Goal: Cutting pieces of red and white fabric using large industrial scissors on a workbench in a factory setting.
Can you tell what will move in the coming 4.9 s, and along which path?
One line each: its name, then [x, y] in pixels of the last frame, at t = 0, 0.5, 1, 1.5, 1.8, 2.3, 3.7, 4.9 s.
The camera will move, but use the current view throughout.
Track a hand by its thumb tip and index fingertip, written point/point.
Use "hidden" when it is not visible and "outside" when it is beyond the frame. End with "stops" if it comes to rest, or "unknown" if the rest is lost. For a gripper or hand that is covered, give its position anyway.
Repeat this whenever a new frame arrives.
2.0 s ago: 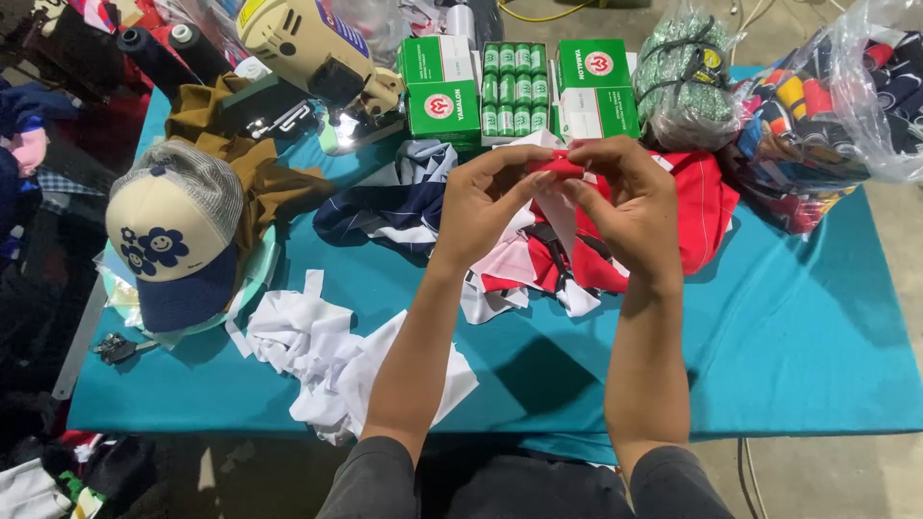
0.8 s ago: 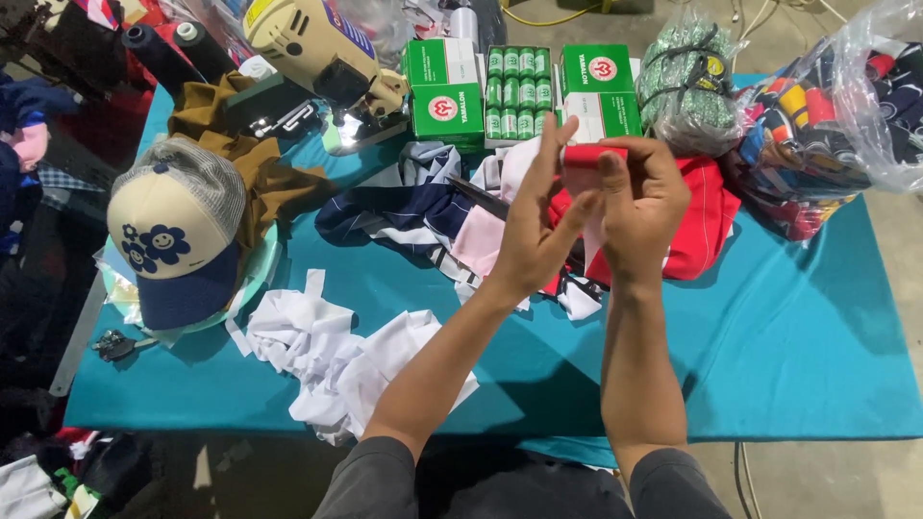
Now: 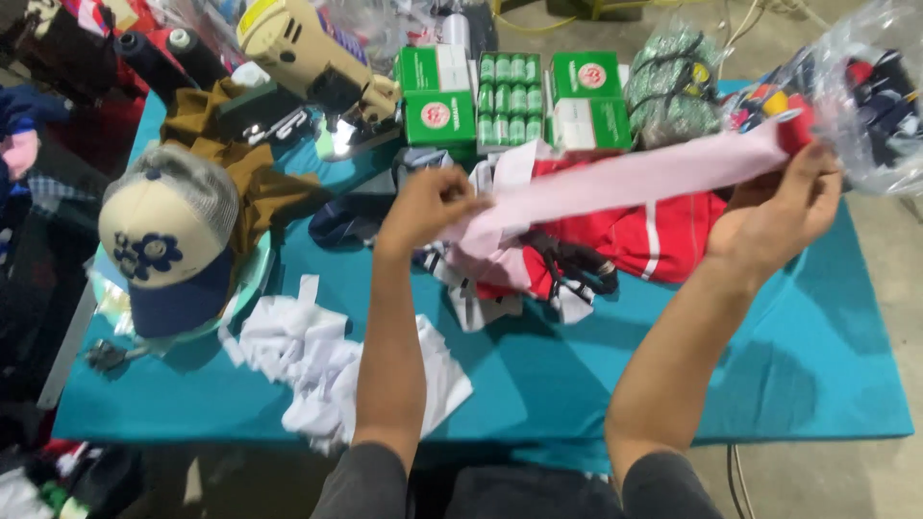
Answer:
red and pale pink fabric strip: [642, 176] [560, 198] [509, 173] [485, 166] [500, 163] [514, 153] [563, 193] [567, 179]
left hand: [491, 205]/[472, 207] [559, 194]/[564, 172] [492, 153]/[489, 140] [404, 132]/[391, 111] [337, 129]/[330, 112] [326, 132]/[317, 115] [559, 204]/[573, 175] [536, 172]/[549, 132]
right hand: [820, 146]/[800, 152] [560, 189]/[567, 164] [525, 204]/[525, 202] [559, 216]/[566, 215] [649, 190]/[655, 194] [686, 174]/[704, 167] [602, 182]/[584, 120] [573, 164]/[574, 150]

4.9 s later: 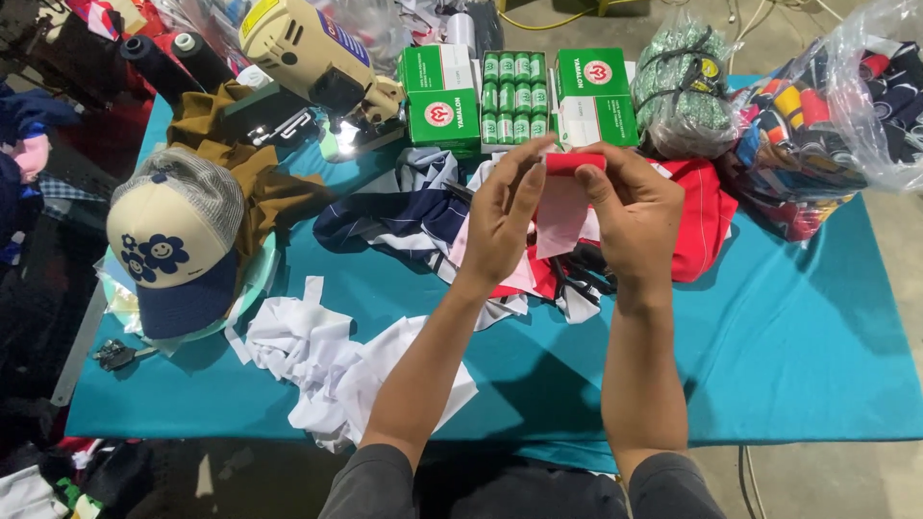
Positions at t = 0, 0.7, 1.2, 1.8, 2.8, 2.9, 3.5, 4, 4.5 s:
red and pale pink fabric strip: [568, 180] [553, 187] [553, 186] [560, 187] [554, 186] [554, 190] [549, 186] [550, 181] [560, 183]
left hand: [537, 174]/[550, 133] [547, 193]/[551, 162] [543, 194]/[548, 156] [549, 194]/[555, 152] [548, 196]/[556, 160] [551, 200]/[559, 164] [548, 197]/[552, 161] [545, 199]/[547, 157] [553, 200]/[560, 164]
right hand: [575, 166]/[576, 151] [555, 189]/[567, 142] [568, 184]/[559, 158] [573, 178]/[568, 156] [561, 195]/[572, 144] [573, 179]/[564, 159] [565, 184]/[566, 157] [560, 189]/[568, 154] [628, 186]/[636, 94]

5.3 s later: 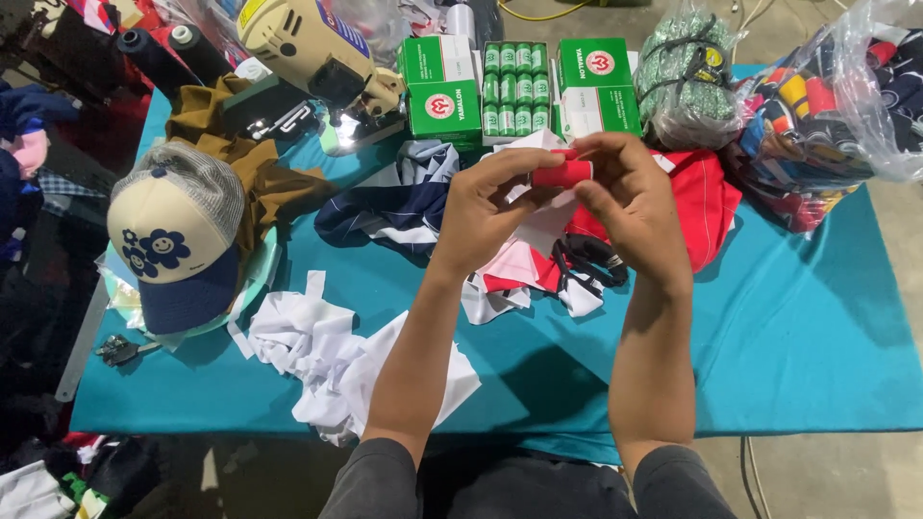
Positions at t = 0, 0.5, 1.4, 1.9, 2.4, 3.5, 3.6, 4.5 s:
right hand: [573, 188]/[575, 146] [605, 190]/[594, 99] [576, 177]/[568, 158] [572, 177]/[570, 150] [560, 177]/[560, 149] [574, 178]/[566, 155] [567, 186]/[565, 153] [549, 180]/[551, 155]

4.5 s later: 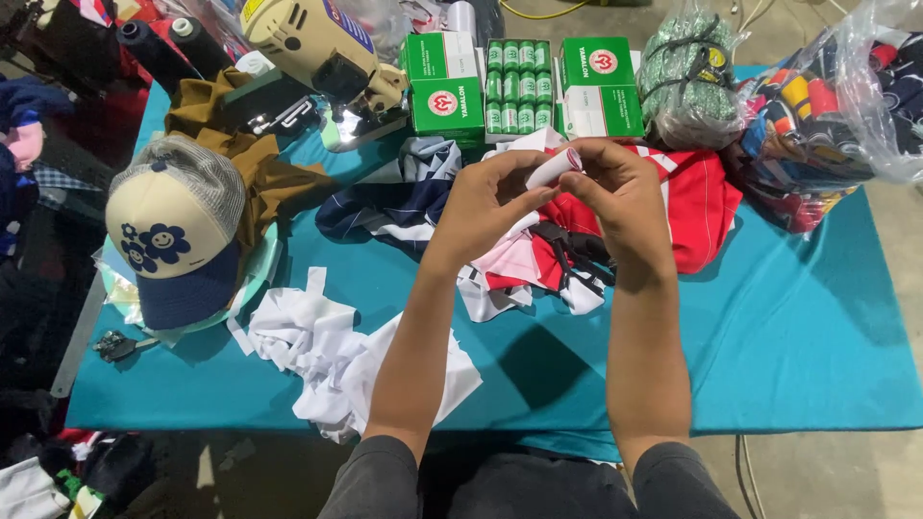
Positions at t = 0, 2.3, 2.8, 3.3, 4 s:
red fabric with white stripes: [684, 206] [684, 206] [657, 215] [637, 205] [627, 210]
left hand: [558, 198]/[558, 155] [571, 201]/[561, 185] [557, 212]/[560, 208] [519, 170]/[509, 164] [396, 128]/[404, 118]

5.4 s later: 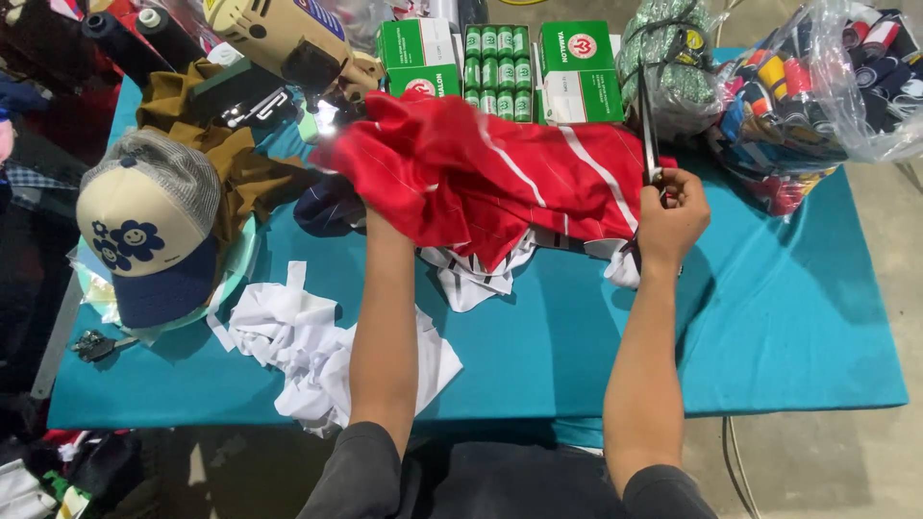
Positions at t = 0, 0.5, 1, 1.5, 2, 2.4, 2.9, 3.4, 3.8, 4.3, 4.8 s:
red fabric with white stripes: [490, 176] [549, 190] [501, 174] [504, 178] [552, 135] [552, 173] [534, 174] [532, 180] [514, 215] [516, 210] [518, 188]
large black scissors: [650, 159] [651, 160] [687, 247] [680, 286] stops
left hand: [506, 186]/[511, 187] [538, 227]/[541, 218] [471, 151]/[475, 135] [486, 224]/[448, 210] [366, 101]/[344, 67] [521, 277]/[496, 224] [351, 82]/[370, 92] [467, 202]/[466, 195] [486, 280]/[498, 242] [466, 256]/[467, 241] [427, 228]/[455, 212]
right hand: [656, 192]/[662, 174] [655, 178]/[660, 161] [687, 250]/[696, 238] [567, 257]/[584, 219] [801, 93]/[795, 65] [588, 237]/[590, 228] [722, 131]/[748, 154] [562, 220]/[562, 212] [629, 170]/[609, 158] [629, 244]/[615, 226] [628, 226]/[621, 201]

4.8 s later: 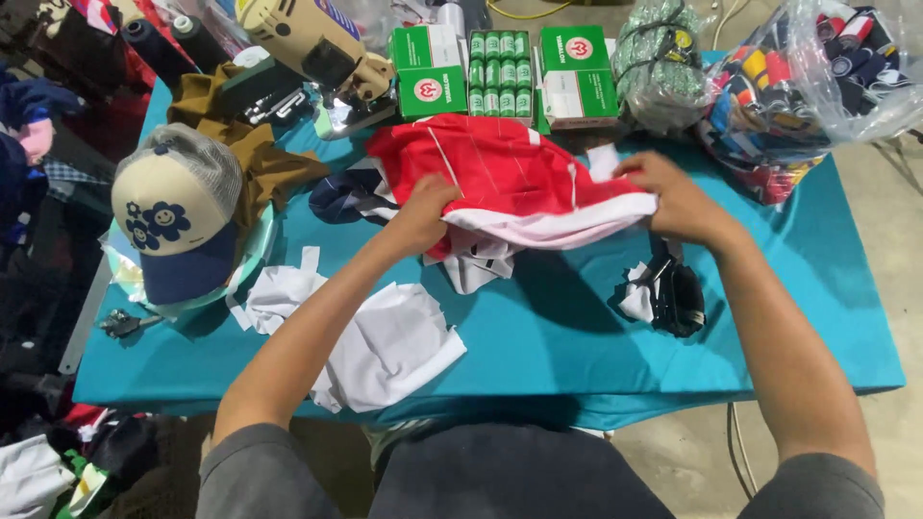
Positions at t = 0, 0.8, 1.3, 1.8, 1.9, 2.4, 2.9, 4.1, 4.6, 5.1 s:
red fabric with white stripes: [519, 185] [549, 197] [569, 106] [518, 185] [524, 181] [559, 116] [563, 16] [556, 128] [570, 154] [561, 149]
left hand: [434, 223]/[460, 207] [447, 237]/[463, 190] [423, 80]/[403, 48] [415, 221]/[420, 219] [415, 211]/[430, 194] [405, 124]/[420, 124] [433, 39]/outside [435, 209]/[445, 195] [472, 292]/[485, 242] [466, 226]/[451, 225]
right hand: [623, 217]/[615, 194] [681, 166]/[689, 176] [691, 75]/[745, 68] [649, 231]/[639, 222] [647, 223]/[636, 200] [684, 110]/[684, 95] [676, 46]/outside [709, 229]/[695, 196] [733, 263]/[719, 207] [646, 292]/[682, 289]

